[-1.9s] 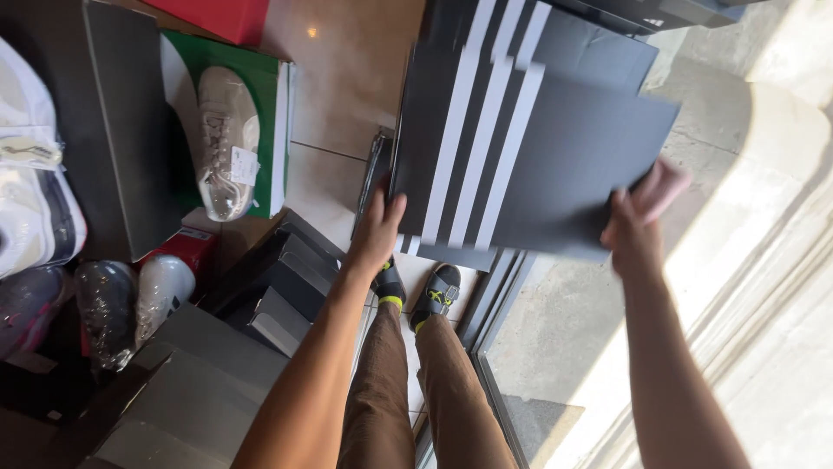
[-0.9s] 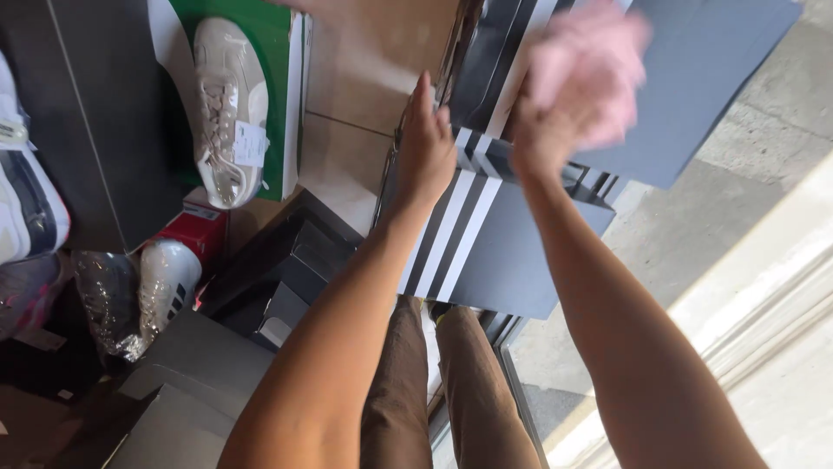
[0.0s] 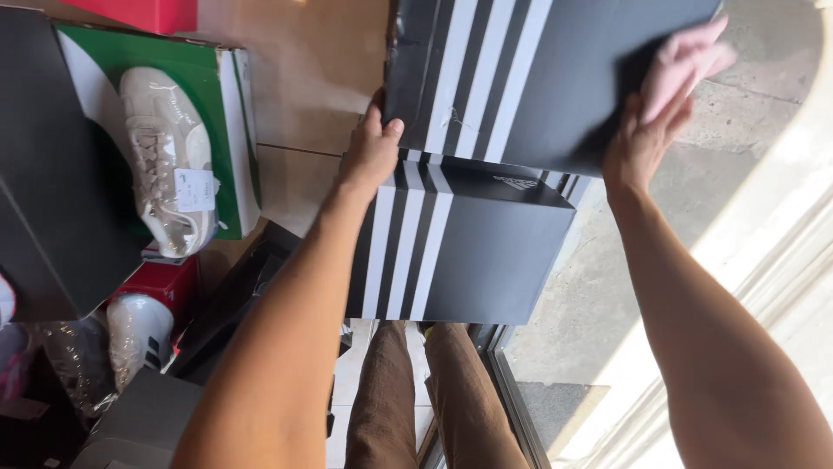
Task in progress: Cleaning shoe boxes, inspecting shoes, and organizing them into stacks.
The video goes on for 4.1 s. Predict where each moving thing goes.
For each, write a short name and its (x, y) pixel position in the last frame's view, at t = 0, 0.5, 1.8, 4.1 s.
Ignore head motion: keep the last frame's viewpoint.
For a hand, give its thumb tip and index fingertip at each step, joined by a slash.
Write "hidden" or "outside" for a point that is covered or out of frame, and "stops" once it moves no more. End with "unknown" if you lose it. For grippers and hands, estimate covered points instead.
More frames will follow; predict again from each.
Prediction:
pink cleaning cloth: (686, 63) (715, 117) (563, 438) hidden
black shoe box with white stripes: (534, 76) (562, 111) (467, 307) (467, 307)
left hand: (396, 124)/(388, 93) (443, 89)/(429, 78) outside outside
right hand: (625, 99)/(693, 75) (698, 127)/(655, 123) outside/(562, 456) unknown

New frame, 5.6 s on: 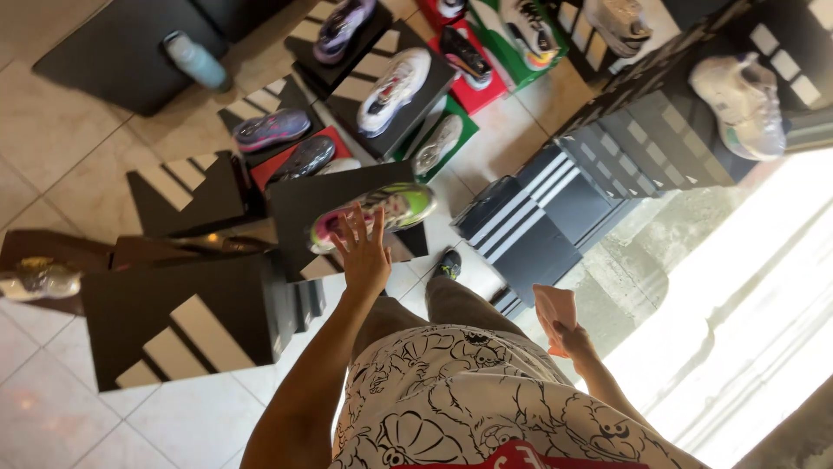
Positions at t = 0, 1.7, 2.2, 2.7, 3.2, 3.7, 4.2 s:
pink cleaning cloth: (554, 314) hidden (586, 316) (514, 249) (517, 243) (535, 234) (551, 159)

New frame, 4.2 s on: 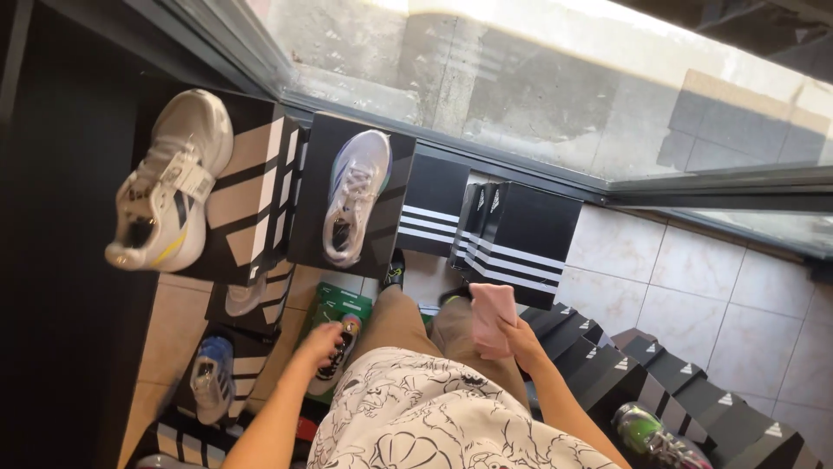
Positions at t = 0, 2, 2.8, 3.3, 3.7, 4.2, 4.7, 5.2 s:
pink cleaning cloth: (492, 318) (414, 212) (453, 167) (445, 163) (491, 174) (573, 193) (565, 196) (549, 251)
black shoe box with white stripes: (432, 205) (432, 205) (433, 204) (434, 209) (463, 224) (538, 237) (553, 241) (553, 241)
left hand: (341, 323)/(339, 327) (394, 295)/(392, 287) (386, 250)/(402, 244) (400, 259)/(410, 266) (420, 289)/(431, 303) (507, 303)/(501, 322) (490, 289)/(484, 267) (468, 292)/(457, 273)
right hand: (497, 317)/(505, 308) (417, 224)/(405, 210) (445, 173)/(459, 173) (440, 174)/(457, 176) (482, 185)/(506, 179) (559, 210)/(571, 186) (537, 208)/(560, 188) (544, 271)/(547, 257)

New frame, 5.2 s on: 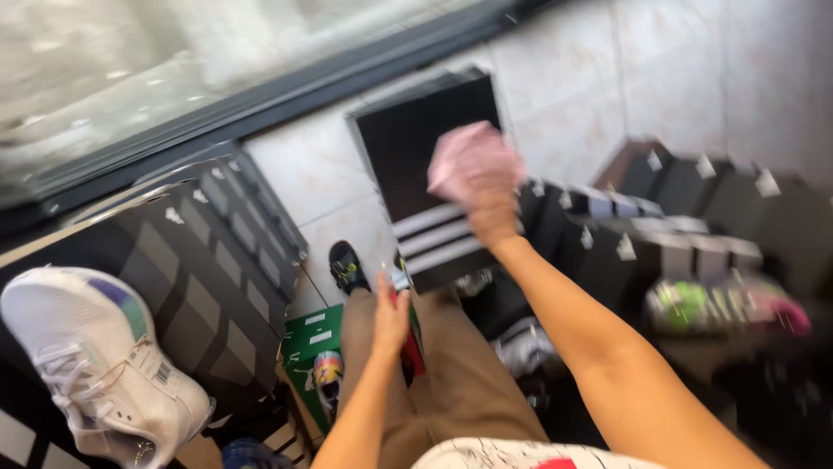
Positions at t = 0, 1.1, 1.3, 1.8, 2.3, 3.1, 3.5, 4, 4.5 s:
pink cleaning cloth: (474, 163) (504, 359) (511, 353) (512, 386) (529, 380) (503, 298) outside (2, 235) (39, 342)
white sneaker with blue stripes: (104, 365) (104, 365) (104, 365) (104, 365) (104, 365) (104, 365) (115, 362) (140, 440) (364, 460)
left hand: (405, 293)/(381, 274) (251, 454)/(256, 433) outside/(253, 447) (254, 442)/(260, 422) (254, 430)/(261, 411) outside (197, 400)/(120, 431) outside outside
right hand: (482, 192)/(475, 173) (519, 366)/(512, 345) (514, 359)/(514, 336) (515, 393)/(513, 376) (528, 399)/(526, 379) (489, 298)/(503, 254) outside (15, 259)/outside (103, 374)/(54, 363)

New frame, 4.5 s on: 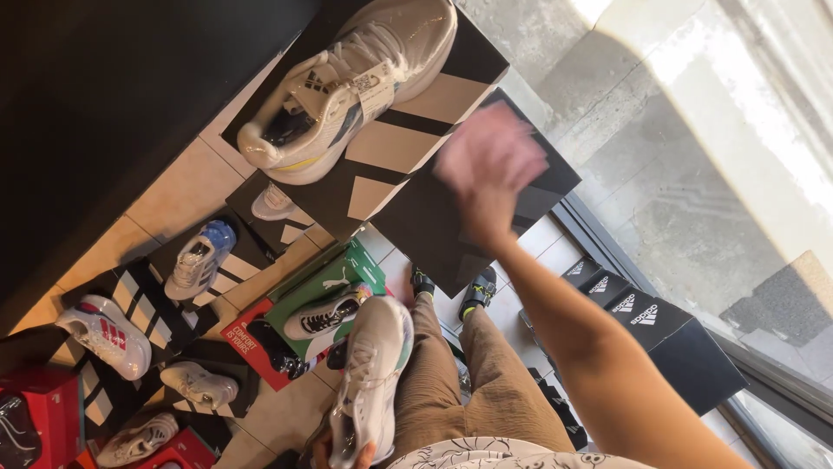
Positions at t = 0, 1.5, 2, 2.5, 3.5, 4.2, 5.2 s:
pink cleaning cloth: (489, 152) (500, 263) (483, 310) (559, 412) (531, 282) hidden (610, 266)
white sneaker with blue stripes: (371, 380) (477, 219) (488, 211) (586, 317) (677, 376) stops
dark grey shoe box with grey logo: (475, 195) (475, 195) (475, 195) (475, 195) (493, 222) (545, 299) (516, 265)
left hand: (370, 447)/(340, 428) (416, 254)/(397, 254) (463, 261)/(454, 237) (573, 377)/(582, 336) (464, 251)/(432, 235) (511, 305)/(495, 283) (426, 315)/(422, 304)
right hand: (462, 190)/(469, 160) (500, 250)/(499, 248) (475, 272)/(484, 261) (578, 369)/(563, 358) (543, 259)/(536, 255) (553, 320)/(543, 315) (625, 275)/(640, 270)

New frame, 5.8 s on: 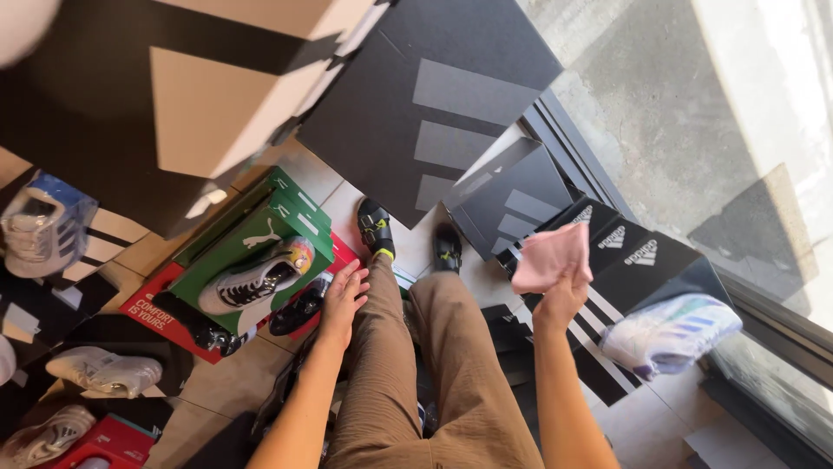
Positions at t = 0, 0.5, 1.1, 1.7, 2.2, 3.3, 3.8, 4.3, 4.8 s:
pink cleaning cloth: (552, 258) outside (412, 113) (589, 185) (589, 197) (448, 104) (371, 124) (528, 60) (627, 215)
dark grey shoe box with grey logo: (429, 98) (429, 98) (429, 98) (510, 244) (519, 222) (485, 185) stops
dark grey shoe box with grey logo: hidden hidden hidden (425, 122) (425, 122) (425, 122) (425, 122) (425, 116) (531, 234)
left hand: (356, 275)/(355, 260) (370, 178)/(361, 179) (366, 174)/(352, 169) (483, 284)/(449, 276) (491, 273)/(457, 262) (378, 182)/(359, 171) (379, 179)/(372, 171) (370, 166)/(382, 163) (496, 298)/(490, 286)
right hand: (570, 261)/(578, 254) (454, 39)/outside (430, 155)/(400, 114) (560, 222)/(578, 207) (575, 212)/(583, 210) (441, 136)/(440, 103) (387, 162)/(354, 147) (500, 74)/(514, 58) (611, 230)/(616, 224)

